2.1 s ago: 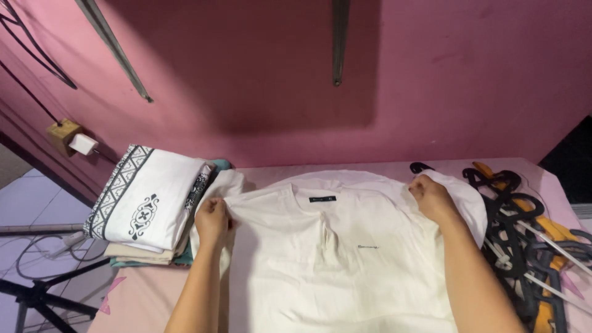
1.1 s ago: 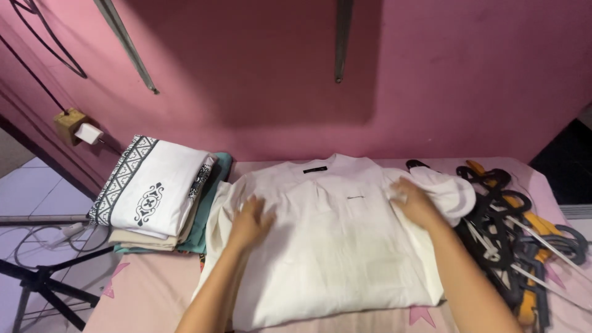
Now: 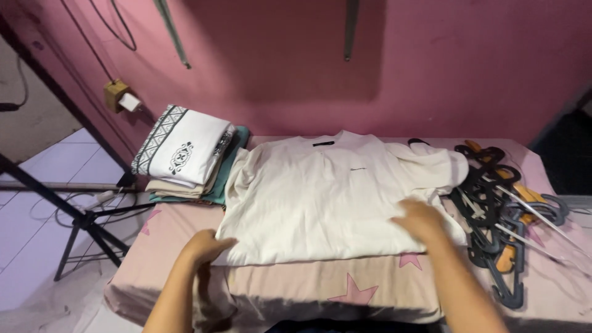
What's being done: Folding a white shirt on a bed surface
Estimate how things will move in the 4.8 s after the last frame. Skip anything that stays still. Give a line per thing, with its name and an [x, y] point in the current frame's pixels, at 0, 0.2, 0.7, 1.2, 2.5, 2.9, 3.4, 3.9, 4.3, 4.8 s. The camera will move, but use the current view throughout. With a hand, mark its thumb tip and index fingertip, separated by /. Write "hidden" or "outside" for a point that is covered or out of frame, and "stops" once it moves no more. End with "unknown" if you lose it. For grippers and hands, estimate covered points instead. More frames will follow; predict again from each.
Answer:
cream-white shirt with black neck label: [333, 203] [335, 201] [337, 199] [335, 191] [332, 198] [339, 222] [338, 219] [367, 219] [367, 216] [370, 214]
left hand: [232, 240]/[220, 240] [224, 237]/[220, 222] [231, 224]/[234, 199] [219, 198]/[224, 190] [210, 131]/[206, 138] [231, 189]/[225, 191] [224, 214]/[227, 217] [348, 207]/[347, 204] [312, 201]/[309, 188] [332, 219]/[330, 205]
right hand: [391, 220]/[399, 207] [429, 221]/[445, 205] [431, 222]/[441, 210] [432, 202]/[434, 206] [452, 93]/[458, 90] [344, 168]/[352, 153] [293, 202]/[297, 186] [333, 191]/[331, 179] [357, 206]/[351, 190] [359, 243]/[349, 227]

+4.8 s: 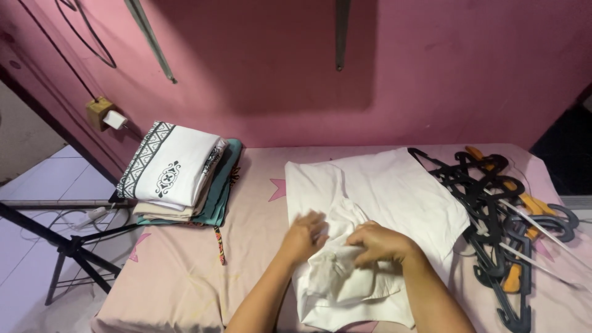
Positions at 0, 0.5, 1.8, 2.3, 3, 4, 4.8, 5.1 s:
cream-white shirt with black neck label: [368, 233] [364, 238] [368, 239] [368, 238] [341, 237] [343, 243] [344, 237] [346, 235]
left hand: [328, 239]/[326, 223] [345, 272]/[339, 228] [354, 242]/[352, 231] [361, 250]/[350, 224] [304, 208]/[302, 201] [338, 226]/[302, 182] [333, 206]/[328, 192] [343, 222]/[344, 183]
right hand: [357, 265]/[346, 246] [467, 197]/[449, 186] [376, 195]/[384, 183] [449, 215]/[471, 201] [312, 242]/[303, 231] [362, 182]/[356, 175] [368, 184]/[377, 175] [416, 171]/[435, 155]

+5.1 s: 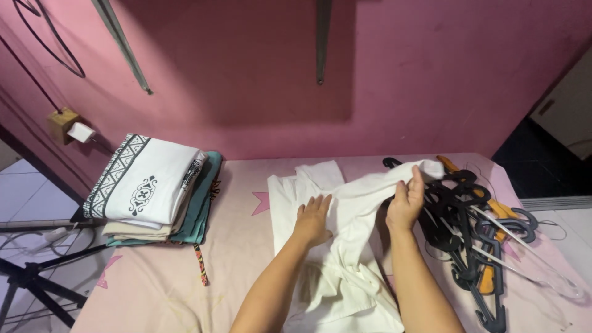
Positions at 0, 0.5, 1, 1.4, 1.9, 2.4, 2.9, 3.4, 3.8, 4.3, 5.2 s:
cream-white shirt with black neck label: [333, 248] [334, 243] [320, 245] [323, 247] [325, 252] [325, 252] [324, 215] [314, 205] [319, 212] [312, 204] [314, 207]
left hand: [330, 235]/[329, 196] [333, 204]/[323, 185] [291, 207]/[289, 210] [293, 203]/[291, 194] [276, 239]/[294, 217] [281, 283]/[302, 254] [279, 223]/[284, 234] [274, 213]/[273, 211] [294, 222]/[281, 201] [308, 233]/[317, 211] [309, 238]/[317, 222]
right hand: [397, 183]/[414, 167] [369, 161]/[387, 133] [327, 191]/[332, 195] [330, 186]/[338, 162] [356, 232]/[342, 218] [346, 253]/[328, 239] [343, 228]/[338, 225] [356, 205]/[363, 194] [362, 210]/[368, 213] [368, 223]/[367, 223] [362, 230]/[367, 235]

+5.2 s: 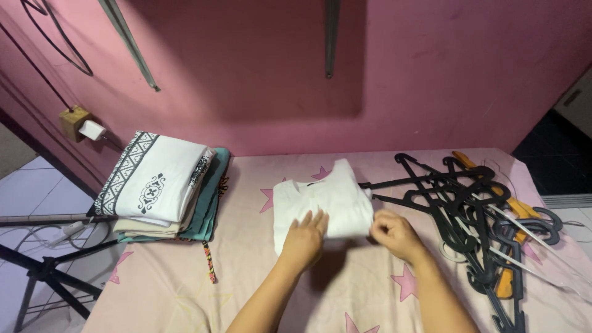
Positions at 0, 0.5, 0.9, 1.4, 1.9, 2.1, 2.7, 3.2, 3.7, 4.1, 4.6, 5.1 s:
cream-white shirt with black neck label: [324, 205] [323, 212] [324, 218] [317, 228] [292, 224] [286, 212] [157, 174] [160, 170] stops
left hand: [318, 236]/[327, 219] [338, 227]/[335, 208] [307, 217]/[283, 202] [282, 224]/[285, 223] [290, 240]/[285, 228] [281, 219]/[266, 203] [155, 186]/[156, 185] [156, 210]/[139, 211] outside outside outside outside
right hand: [373, 229]/[378, 234] [322, 221]/[327, 201] [350, 212]/[364, 199] [347, 216]/[350, 215] [318, 223]/[328, 212] [325, 215]/[325, 205] [322, 212]/[321, 205] [314, 209]/[313, 202] [203, 263]/[202, 251] outside outside outside

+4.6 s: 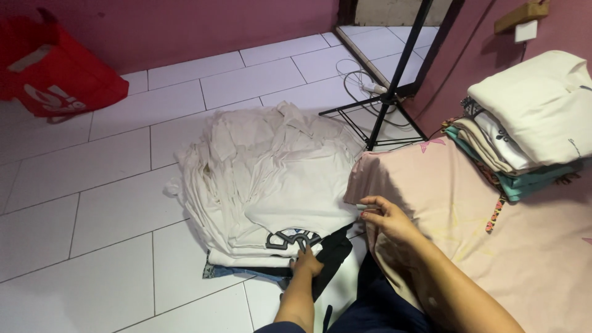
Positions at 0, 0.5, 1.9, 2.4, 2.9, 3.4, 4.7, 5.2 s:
plain white T-shirt: [301, 190] [303, 174] [499, 186] outside outside outside outside outside
black plastic hanger: [294, 239] [289, 199] outside outside outside outside outside outside
left hand: [319, 264]/[307, 245] [304, 201]/[303, 204] [449, 120]/[414, 80] [503, 211]/[503, 209] outside outside outside outside
right hand: [363, 216]/[361, 202] [370, 221]/[369, 207] outside outside outside outside outside outside

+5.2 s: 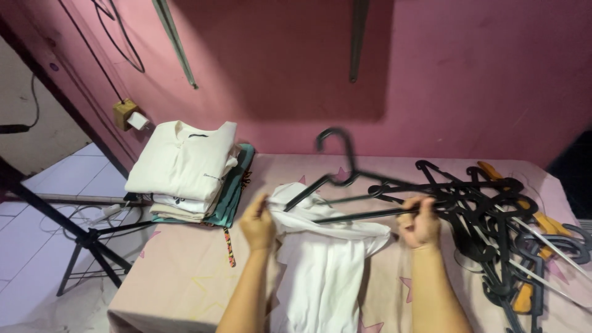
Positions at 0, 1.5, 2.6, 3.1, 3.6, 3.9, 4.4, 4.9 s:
plain white T-shirt: [322, 259] [325, 255] [328, 244] [333, 249] stops
black plastic hanger: [356, 192] [438, 190] stops
left hand: [267, 207]/[270, 196] [293, 224]/[284, 213] [319, 205]/[315, 197] [331, 216]/[332, 213] [301, 205]/[303, 197] [301, 205]/[300, 196] [325, 213]/[321, 208] [289, 206]/[296, 201]
right hand: [433, 199]/[410, 202] [419, 202]/[430, 205] [372, 186]/[363, 167] [353, 196]/[337, 201] [346, 199]/[349, 194] [342, 211]/[342, 209] [355, 198]/[351, 202] [346, 200]/[349, 198]

